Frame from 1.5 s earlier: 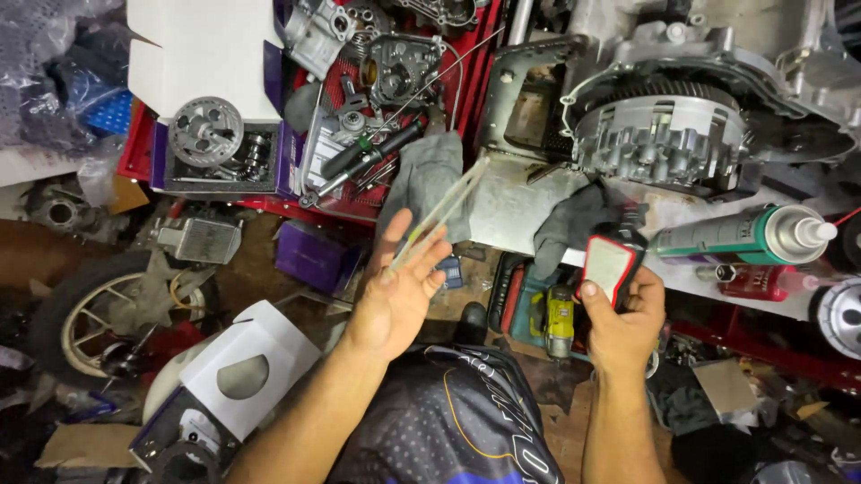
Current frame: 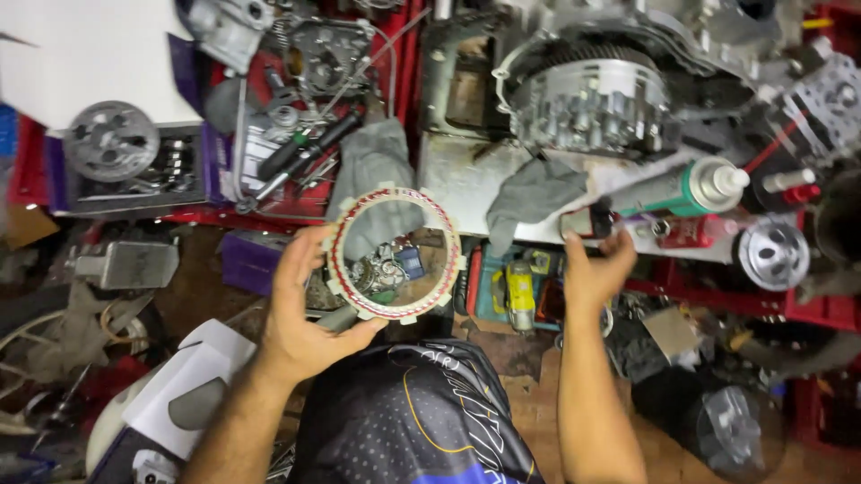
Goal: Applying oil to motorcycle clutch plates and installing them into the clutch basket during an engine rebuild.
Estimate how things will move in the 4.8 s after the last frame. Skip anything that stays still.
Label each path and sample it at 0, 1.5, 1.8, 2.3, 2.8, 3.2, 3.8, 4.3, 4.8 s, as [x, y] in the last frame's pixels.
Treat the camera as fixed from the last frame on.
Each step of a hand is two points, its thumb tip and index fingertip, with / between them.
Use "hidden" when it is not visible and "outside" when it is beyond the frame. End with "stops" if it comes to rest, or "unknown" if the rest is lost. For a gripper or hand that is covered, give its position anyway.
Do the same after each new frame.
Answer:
tan clutch friction plate: [394, 254] [426, 284] [431, 284] [435, 257] [420, 260] [411, 261] [428, 267] [412, 277] [410, 279]
black oil bottle with red label: [589, 222] [593, 220] [593, 220] [589, 221] [549, 226] [598, 252] [566, 263] [488, 260] [489, 258]
left hand: [383, 318]/[297, 229] [379, 333]/[406, 238] [388, 334]/[409, 241] [413, 312]/[376, 228] [404, 309]/[366, 236] [392, 315]/[361, 236] [414, 312]/[378, 250] [406, 325]/[371, 265] [406, 327]/[367, 267]
right hand: [570, 235]/[622, 232] [489, 292]/[487, 288] [487, 290]/[484, 286] [561, 240]/[599, 239] [582, 246]/[584, 252] [637, 272]/[604, 240] [612, 256]/[579, 233] [468, 267]/[539, 227] [466, 263]/[534, 233]

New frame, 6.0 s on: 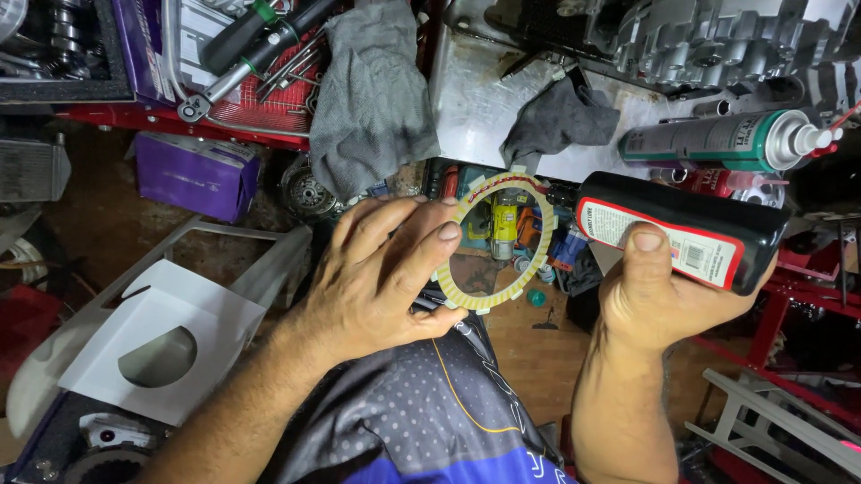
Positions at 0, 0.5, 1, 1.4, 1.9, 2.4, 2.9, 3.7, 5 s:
tan clutch friction plate: [494, 242] [487, 224] [482, 205] [481, 198] [484, 193] [490, 201] [501, 220] [515, 246] [559, 207]
black oil bottle with red label: [675, 231] [672, 231] [657, 240] [648, 255] [634, 281] [609, 298] [601, 299] [621, 274] [622, 185]
left hand: [470, 298]/[451, 237] [459, 277]/[436, 212] [460, 265]/[425, 197] [463, 260]/[426, 188] [471, 252]/[432, 178] [472, 258]/[446, 183] [479, 274]/[471, 196] [500, 289]/[489, 229] [514, 276]/[484, 151]
right hand: [647, 233]/[745, 214] [647, 228]/[739, 209] [638, 240]/[726, 212] [629, 256]/[709, 235] [612, 280]/[685, 264] [583, 302]/[655, 272] [572, 311]/[640, 280] [593, 283]/[707, 246] [657, 190]/[634, 188]

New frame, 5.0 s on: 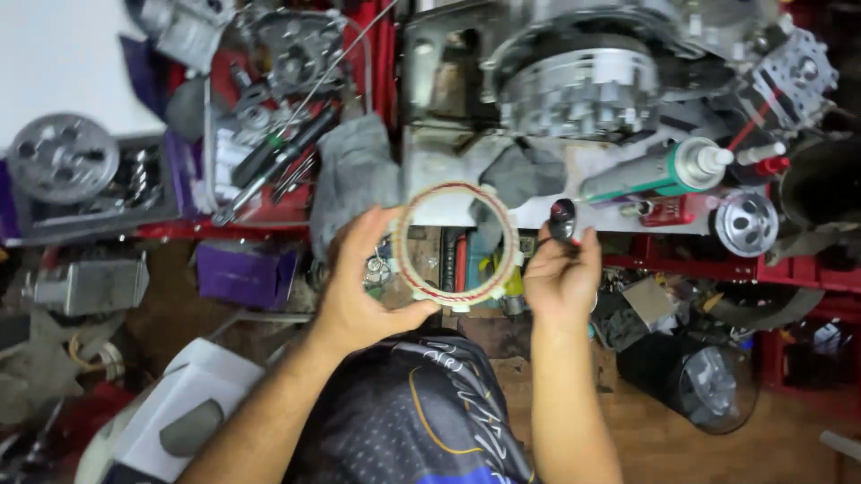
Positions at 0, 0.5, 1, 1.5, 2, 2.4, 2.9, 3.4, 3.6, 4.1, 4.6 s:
tan clutch friction plate: [456, 245] [507, 205] [526, 210] [537, 236] [573, 140] [598, 109] [586, 111] [585, 113] [585, 114] [583, 113] [576, 118]
black oil bottle with red label: [564, 225] [582, 228] [589, 206] [583, 200] stops
left hand: [437, 308]/[380, 210] [490, 265]/[436, 169] [504, 269]/[467, 186] [523, 275]/[512, 220] [563, 206]/[525, 112] [597, 178]/[546, 86] [591, 174]/[545, 87] [587, 174]/[544, 90] [586, 172]/[548, 89] [579, 167]/[527, 80] [569, 134]/[498, 56]
right hand: [588, 223]/[572, 225] [602, 225]/[578, 234] [607, 220]/[577, 213] [584, 227]/[578, 219] [629, 156]/[639, 147] [652, 128]/[656, 117] [624, 151]/[640, 126] [619, 158]/[640, 125] [615, 161]/[637, 127] [610, 170]/[641, 130] [602, 163]/[638, 124]

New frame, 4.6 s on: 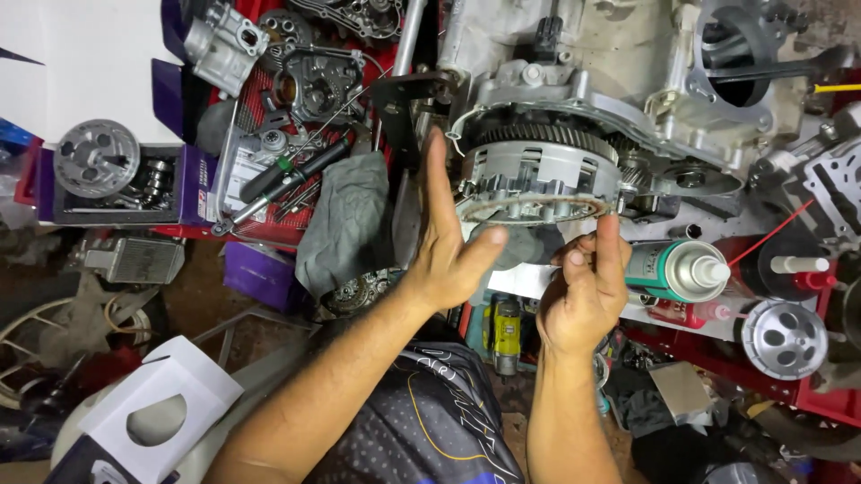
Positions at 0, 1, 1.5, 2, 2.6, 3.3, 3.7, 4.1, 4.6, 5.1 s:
grey toothed steel clutch plate: hidden hidden hidden outside outside [242, 384] [457, 278] [521, 199] [522, 187] [521, 186]
left hand: [504, 231]/[439, 140] [491, 263]/[451, 176] [439, 293]/[423, 235] outside outside [236, 425]/[249, 420] [413, 329]/[417, 315] [458, 184]/[451, 178] [462, 178]/[453, 177] [461, 177]/[454, 176]
right hand: [572, 256]/[616, 222] [568, 255]/[614, 216] [591, 258]/[591, 223] unknown

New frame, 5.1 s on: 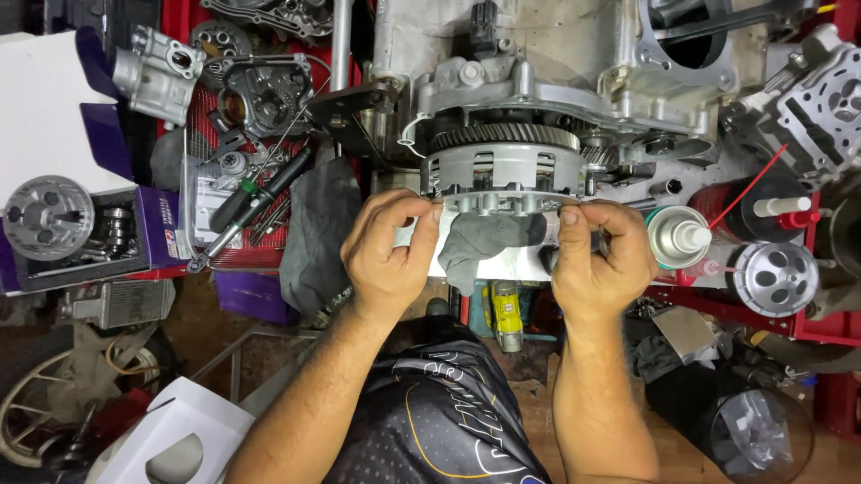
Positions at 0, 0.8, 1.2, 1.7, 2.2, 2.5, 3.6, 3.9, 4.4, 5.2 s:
tan clutch friction plate: hidden hidden hidden hidden hidden hidden outside outside [395, 478] [525, 354]
left hand: [433, 202]/[427, 203] [435, 201]/[431, 204] [436, 203]/[432, 207] [446, 235]/[445, 220] [453, 245]/[450, 218] [398, 309]/[401, 266] outside outside outside/[323, 467] [497, 407]/[463, 333]
right hand: [572, 201]/[583, 210] [574, 206]/[582, 213] [575, 206]/[581, 216] [564, 236]/[571, 219] [552, 245]/[569, 223] [575, 272]/[587, 245] outside/[250, 465] outside/[215, 462] [449, 446]/[445, 417] [591, 306]/[623, 284]

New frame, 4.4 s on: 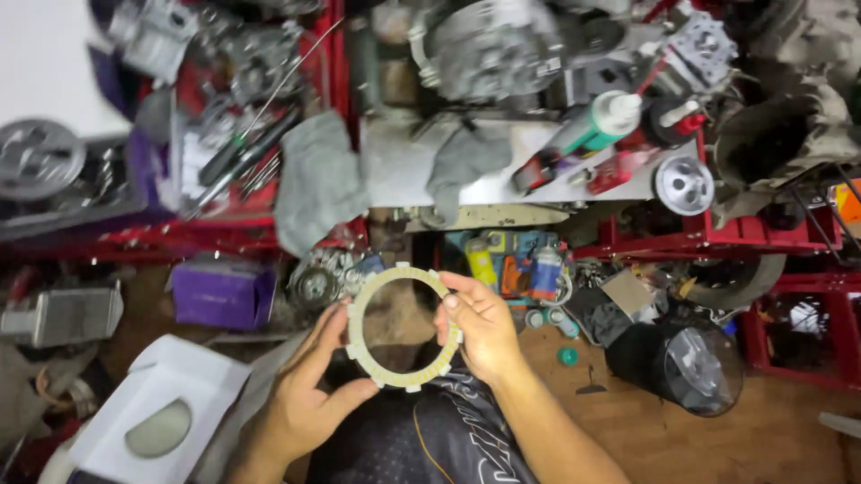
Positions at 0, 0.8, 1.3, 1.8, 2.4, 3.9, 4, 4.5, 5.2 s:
black oil bottle with red label: [534, 173] [534, 173] [558, 205] [601, 208] [605, 167] [607, 180] [613, 179] [637, 199] [646, 215]
tan clutch friction plate: [404, 327] [502, 189] [474, 153] [483, 170] [494, 170] stops
left hand: [371, 386]/[339, 312] [485, 240]/[454, 165] [455, 194]/[428, 135] [455, 207]/[445, 151] [468, 209]/[457, 155] [475, 212]/[464, 160] [475, 211]/[465, 161] [474, 214]/[461, 166] [474, 217]/[452, 164]
right hand: [446, 300]/[440, 280] [544, 199]/[565, 183] [540, 206]/[541, 211] [588, 237]/[625, 214] [600, 176]/[626, 158] [572, 170]/[601, 179] [573, 167]/[588, 182] [609, 184]/[642, 194] [621, 200]/[651, 219]

